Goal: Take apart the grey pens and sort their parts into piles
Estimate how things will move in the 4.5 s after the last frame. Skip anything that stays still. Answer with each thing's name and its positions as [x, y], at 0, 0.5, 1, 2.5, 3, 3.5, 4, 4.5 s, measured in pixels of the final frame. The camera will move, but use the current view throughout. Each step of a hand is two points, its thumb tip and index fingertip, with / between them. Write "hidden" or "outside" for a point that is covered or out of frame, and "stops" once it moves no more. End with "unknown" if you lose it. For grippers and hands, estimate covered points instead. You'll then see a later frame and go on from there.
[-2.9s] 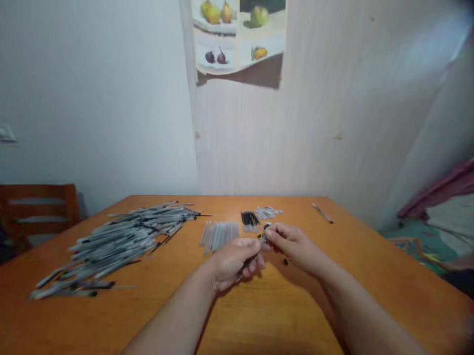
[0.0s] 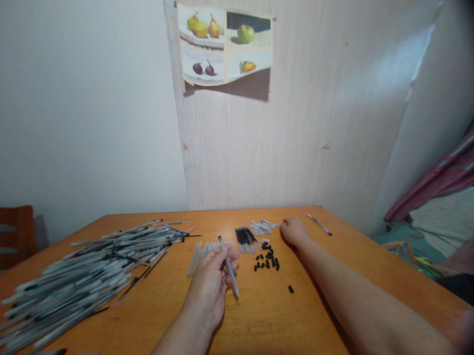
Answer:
grey pen with black end: [229, 266] [228, 266] [231, 265] [221, 252] [228, 255] [230, 252] stops
small clear pen tip: hidden [281, 226] hidden [245, 275] [246, 274] [251, 269] stops
left hand: [229, 248]/[230, 248] [229, 248]/[231, 248] [231, 248]/[234, 247] [218, 240]/[216, 246] [224, 241]/[223, 245] [231, 242]/[230, 247] stops

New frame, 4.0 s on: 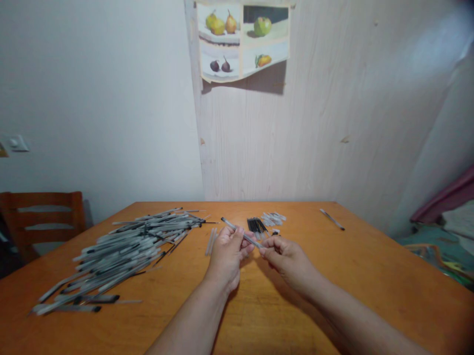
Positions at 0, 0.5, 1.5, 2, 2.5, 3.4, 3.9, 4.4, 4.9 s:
grey pen with black end: [243, 235] [243, 234] [244, 231] [257, 239] [261, 240] [265, 246] [313, 207] [334, 216] [331, 219]
left hand: [244, 227]/[243, 233] [244, 228]/[244, 233] [248, 228]/[247, 226] [260, 243]/[267, 235] [256, 248]/[265, 240] [254, 249]/[265, 238] [257, 246]/[258, 231] [258, 248]/[260, 234] [258, 251]/[260, 237]
right hand: [260, 250]/[263, 255] [261, 250]/[264, 255] [259, 246]/[259, 250] [289, 229]/[281, 220] [282, 241]/[276, 244] [281, 250]/[283, 258] [323, 214]/[320, 221] [343, 222]/[342, 227] [342, 224]/[343, 228]

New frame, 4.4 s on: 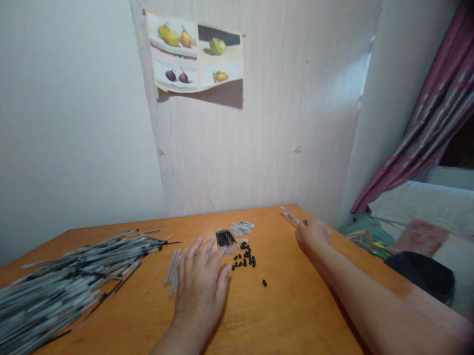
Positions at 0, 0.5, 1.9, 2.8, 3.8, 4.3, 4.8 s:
left hand: [224, 267]/[225, 251] [224, 270]/[225, 254] [226, 271]/[226, 254] [226, 272]/[227, 255] [226, 272]/[226, 256] [212, 256]/[212, 252] [194, 245]/[197, 252]
right hand: [302, 224]/[302, 228] [302, 226]/[303, 229] [307, 225]/[304, 230] [296, 228]/[301, 233] [308, 222]/[305, 231] [305, 217]/[302, 224] [278, 219]/[280, 226]

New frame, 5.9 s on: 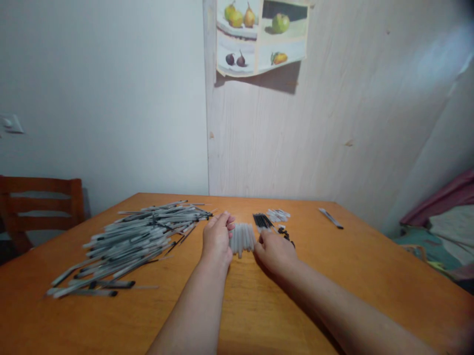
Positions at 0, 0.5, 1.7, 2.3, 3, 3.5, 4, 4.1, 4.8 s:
translucent grey pen barrel: [253, 238] [255, 237] [256, 226] [266, 227] [251, 230] stops
left hand: [230, 212]/[229, 215] [231, 213]/[231, 216] [248, 225]/[249, 215] [265, 233]/[269, 229] [255, 221]/[255, 222] [252, 219]/[252, 221] stops
right hand: [260, 243]/[262, 245] [261, 241]/[264, 243] [264, 237]/[269, 244] [273, 223]/[277, 234] [288, 218]/[292, 228] [274, 227]/[274, 229] [268, 226]/[269, 226] stops

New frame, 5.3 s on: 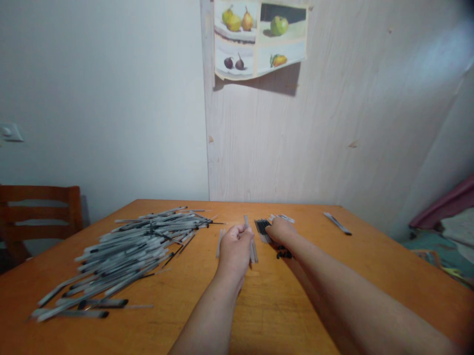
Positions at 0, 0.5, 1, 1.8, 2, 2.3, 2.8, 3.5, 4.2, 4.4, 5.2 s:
translucent grey pen barrel: [250, 239] [253, 240] [265, 251] [286, 278] [286, 278] [287, 277] [287, 278] [282, 269] [279, 265] stops
black ink refill: [268, 227] [285, 222] [309, 228] [317, 224] [316, 225] [312, 226] [306, 232] [282, 269] [279, 266] stops
left hand: [254, 227]/[253, 230] [258, 230]/[257, 231] [272, 237]/[270, 242] [298, 265]/[296, 266] [298, 266]/[296, 267] [300, 266]/[296, 267] [301, 268]/[297, 269] [292, 258]/[291, 261] [289, 252]/[288, 254] [289, 253]/[288, 254] [286, 252]/[285, 252]
right hand: [269, 230]/[271, 230] [286, 220]/[281, 220] [312, 217]/[312, 222] [328, 214]/[328, 200] [325, 214]/[324, 200] [319, 217]/[318, 203] [314, 219]/[311, 207] [292, 234]/[292, 242] [292, 241]/[287, 251] [293, 239]/[287, 251] [315, 274]/[319, 274]

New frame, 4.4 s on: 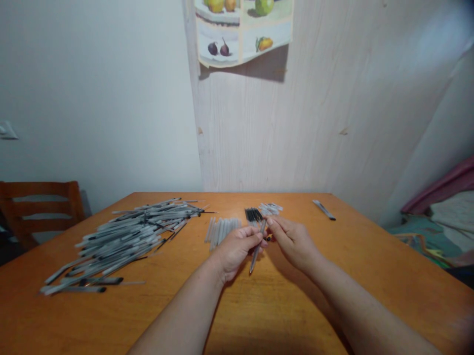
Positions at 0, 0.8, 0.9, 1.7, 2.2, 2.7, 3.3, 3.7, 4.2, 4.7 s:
translucent grey pen barrel: [258, 247] [257, 246] [257, 246] [256, 246] [258, 250] [261, 254] stops
black ink refill: [258, 248] [257, 247] [257, 247] [256, 247] [258, 251] [261, 255] stops
small black end cap: [292, 258] [292, 258] [289, 259] [285, 243] [282, 232] [279, 224] [277, 228] stops
left hand: [266, 236]/[268, 238] [264, 235]/[265, 236] [264, 235]/[265, 236] [263, 234]/[265, 235] [267, 238]/[269, 240] [273, 244]/[274, 246] [275, 246]/[275, 249] [276, 247]/[275, 251] stops
right hand: [269, 223]/[265, 235] [294, 255]/[298, 255] [293, 258]/[296, 256] [298, 262]/[295, 259] [285, 236]/[285, 235] [280, 225]/[282, 224] [279, 229]/[279, 228] [279, 230]/[278, 229] [278, 232]/[278, 230] [278, 231]/[279, 234]

